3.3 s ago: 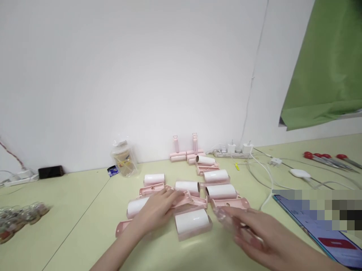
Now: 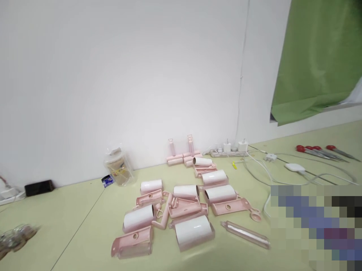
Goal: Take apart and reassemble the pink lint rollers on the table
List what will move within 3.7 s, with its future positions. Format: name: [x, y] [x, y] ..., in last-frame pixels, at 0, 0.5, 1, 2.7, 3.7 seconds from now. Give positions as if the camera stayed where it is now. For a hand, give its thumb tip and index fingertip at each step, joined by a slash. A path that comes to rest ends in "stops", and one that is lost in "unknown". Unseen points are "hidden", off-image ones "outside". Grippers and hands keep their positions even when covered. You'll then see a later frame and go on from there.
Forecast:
white lint roll: [186, 193] [183, 195] [184, 193] [183, 184] [183, 184]
pink roller frame: [188, 211] [188, 211] [192, 212] [185, 199] [185, 199]
right hand: outside [199, 203]/[186, 192] [200, 208]/[187, 192] [228, 249]/[218, 235] unknown

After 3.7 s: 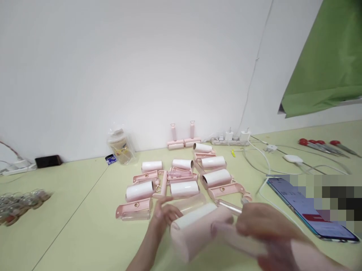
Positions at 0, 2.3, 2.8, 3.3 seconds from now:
pink roller frame: hidden [226, 233] [150, 179] [150, 179]
translucent roller cover: [187, 204] [196, 206] stops

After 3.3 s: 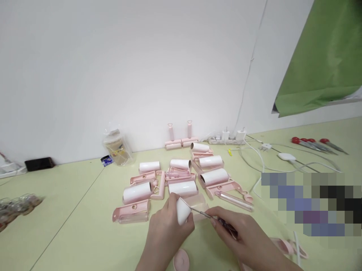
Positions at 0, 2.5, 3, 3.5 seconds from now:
clear roller handle tube: [235, 201] [235, 201] [235, 201] [229, 206]
white lint roll: [182, 211] [180, 199] stops
pink roller frame: [147, 180] [147, 180] [147, 180] [163, 176]

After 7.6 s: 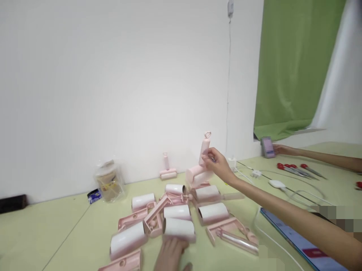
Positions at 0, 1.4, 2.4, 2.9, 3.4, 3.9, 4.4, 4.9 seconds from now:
white lint roll: [199, 175] [192, 268] outside outside outside outside [183, 267] [191, 242]
pink roller frame: [200, 170] outside outside outside outside outside stops
clear roller handle with pink loop: [205, 149] outside outside stops
translucent roller cover: [201, 181] [189, 234] [191, 242] stops
left hand: [190, 265]/[190, 249] [167, 248]/[176, 233] outside/[202, 262] outside/[202, 270] outside outside/[194, 268] outside/[181, 254] [195, 245]/[189, 236]
right hand: [202, 156]/[202, 156] outside outside/[209, 267] outside/[202, 260] outside/[206, 258] outside outside [220, 254]/[207, 248]

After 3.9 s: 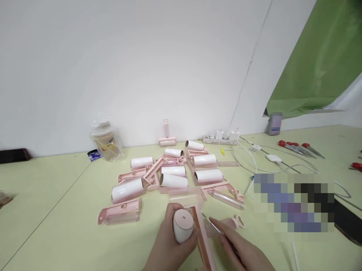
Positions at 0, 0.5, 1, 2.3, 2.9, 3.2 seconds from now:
white lint roll: [183, 225] [175, 215] [185, 198] [184, 197] [194, 177] [187, 166]
left hand: [196, 226]/[186, 216] [180, 218]/[174, 206] [189, 201]/[183, 193] [189, 200]/[182, 194] [202, 179]/[198, 172] [195, 161]/[188, 153]
right hand: [222, 238]/[210, 220] [204, 230]/[190, 220] [211, 209]/[199, 203] [212, 209]/[200, 203] [222, 154]/[218, 152] [190, 182]/[184, 167]

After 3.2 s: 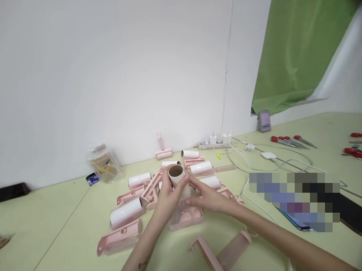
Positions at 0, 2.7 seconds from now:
white lint roll: [178, 181] [184, 214]
clear roller handle with pink loop: [235, 248] [193, 270]
left hand: [185, 175]/[179, 167] [188, 230]/[207, 247]
right hand: [185, 196]/[178, 180] [204, 265]/[190, 239]

